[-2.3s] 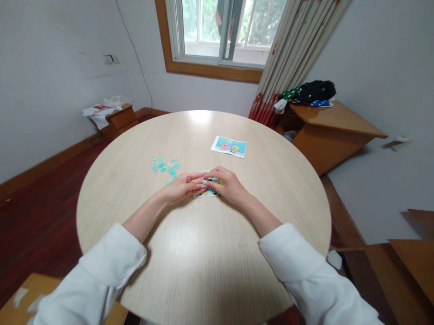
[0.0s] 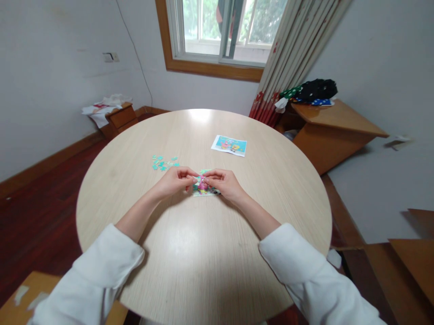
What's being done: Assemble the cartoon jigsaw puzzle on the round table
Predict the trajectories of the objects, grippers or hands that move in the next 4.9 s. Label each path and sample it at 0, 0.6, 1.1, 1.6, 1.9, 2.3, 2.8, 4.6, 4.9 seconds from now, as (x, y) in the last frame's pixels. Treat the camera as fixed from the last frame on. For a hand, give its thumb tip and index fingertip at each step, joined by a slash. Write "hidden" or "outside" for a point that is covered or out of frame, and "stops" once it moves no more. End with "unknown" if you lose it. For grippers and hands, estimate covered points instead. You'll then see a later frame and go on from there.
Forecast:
pale green jigsaw edge piece: (198, 180) (190, 194) stops
left hand: (199, 182)/(199, 181) (194, 192)/(190, 191) (195, 194)/(189, 192) (194, 193)/(190, 191) (194, 192)/(190, 191) (193, 192)/(189, 191) (193, 192)/(189, 191) (158, 156)/(159, 161) (148, 158)/(151, 157)
right hand: (203, 181)/(203, 177) (211, 180)/(206, 177) (206, 183)/(209, 170) (205, 183)/(210, 170) unknown

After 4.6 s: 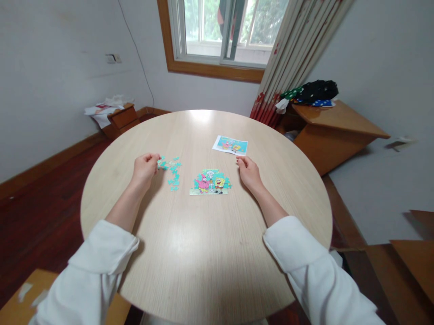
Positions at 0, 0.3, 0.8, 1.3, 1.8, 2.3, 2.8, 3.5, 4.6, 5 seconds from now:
small turquoise patterned jigsaw piece: (160, 162) (152, 162) (152, 163) (164, 165) (164, 167) (164, 168) (164, 169) (164, 169) (160, 171) (160, 171)
left hand: (160, 155)/(161, 160) (150, 157)/(153, 156) (148, 162)/(153, 159) (162, 166)/(162, 164) (159, 168)/(161, 166) (163, 168)/(162, 168) (163, 168)/(162, 169) (163, 168)/(162, 169) (161, 158)/(161, 156) (159, 162)/(155, 158)

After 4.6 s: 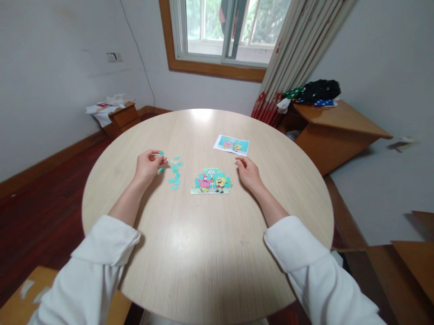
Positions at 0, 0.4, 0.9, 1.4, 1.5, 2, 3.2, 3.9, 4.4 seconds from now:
turquoise and pale green jigsaw piece: hidden hidden (166, 166) (165, 163) (165, 163) (166, 165) (200, 178) (209, 177) (206, 183)
left hand: (162, 157)/(162, 154) (160, 160)/(156, 157) (165, 160)/(163, 160) (166, 163)/(167, 160) (166, 163)/(166, 160) (166, 165)/(165, 166) (207, 181)/(198, 184) (205, 177)/(201, 181) (203, 178)/(202, 181)
right hand: (238, 161)/(234, 160) (238, 161)/(234, 160) (238, 161)/(234, 160) (238, 161)/(234, 159) (238, 161)/(234, 159) (238, 161)/(233, 160) (203, 179)/(198, 179) (206, 176)/(211, 177) (203, 186)/(203, 175)

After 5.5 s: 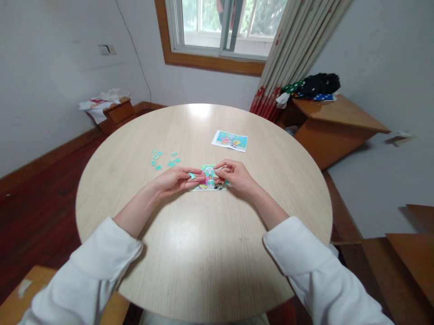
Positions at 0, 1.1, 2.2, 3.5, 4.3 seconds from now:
turquoise and pale green jigsaw piece: (216, 176) (215, 175) (215, 174) (230, 184) (228, 186)
right hand: (212, 172)/(214, 170) (213, 177)/(211, 168) (213, 178)/(211, 169) (228, 182)/(230, 181) (227, 187)/(229, 187)

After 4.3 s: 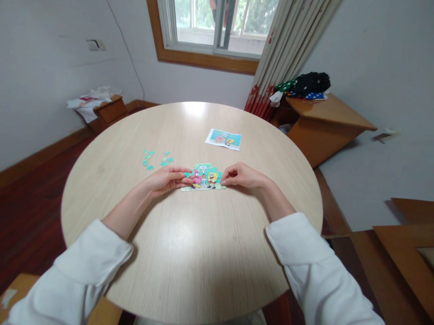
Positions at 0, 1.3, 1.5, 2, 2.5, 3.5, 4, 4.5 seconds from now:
turquoise jigsaw piece: (187, 175) (188, 174) (188, 175) (188, 175) (188, 175) (189, 176) (179, 170) hidden
left hand: (186, 176)/(190, 174) (187, 176)/(191, 173) (187, 176)/(192, 174) (187, 177)/(191, 174) (188, 177)/(191, 174) (188, 176)/(190, 173) (179, 170)/(180, 165) unknown

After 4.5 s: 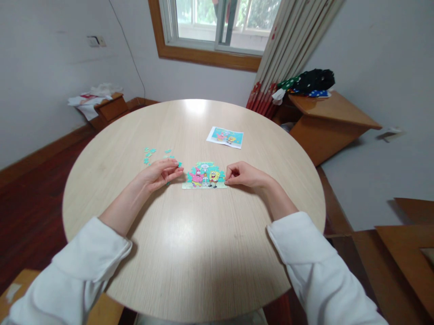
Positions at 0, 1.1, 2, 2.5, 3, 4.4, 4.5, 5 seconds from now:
teal jigsaw piece: hidden hidden hidden hidden (221, 166) (229, 175) stops
right hand: (225, 185)/(230, 182) (225, 184)/(230, 182) (225, 185)/(230, 182) (224, 183)/(228, 181) (221, 166)/(221, 167) (227, 174)/(226, 173) (227, 173)/(225, 172) (227, 175)/(227, 176)

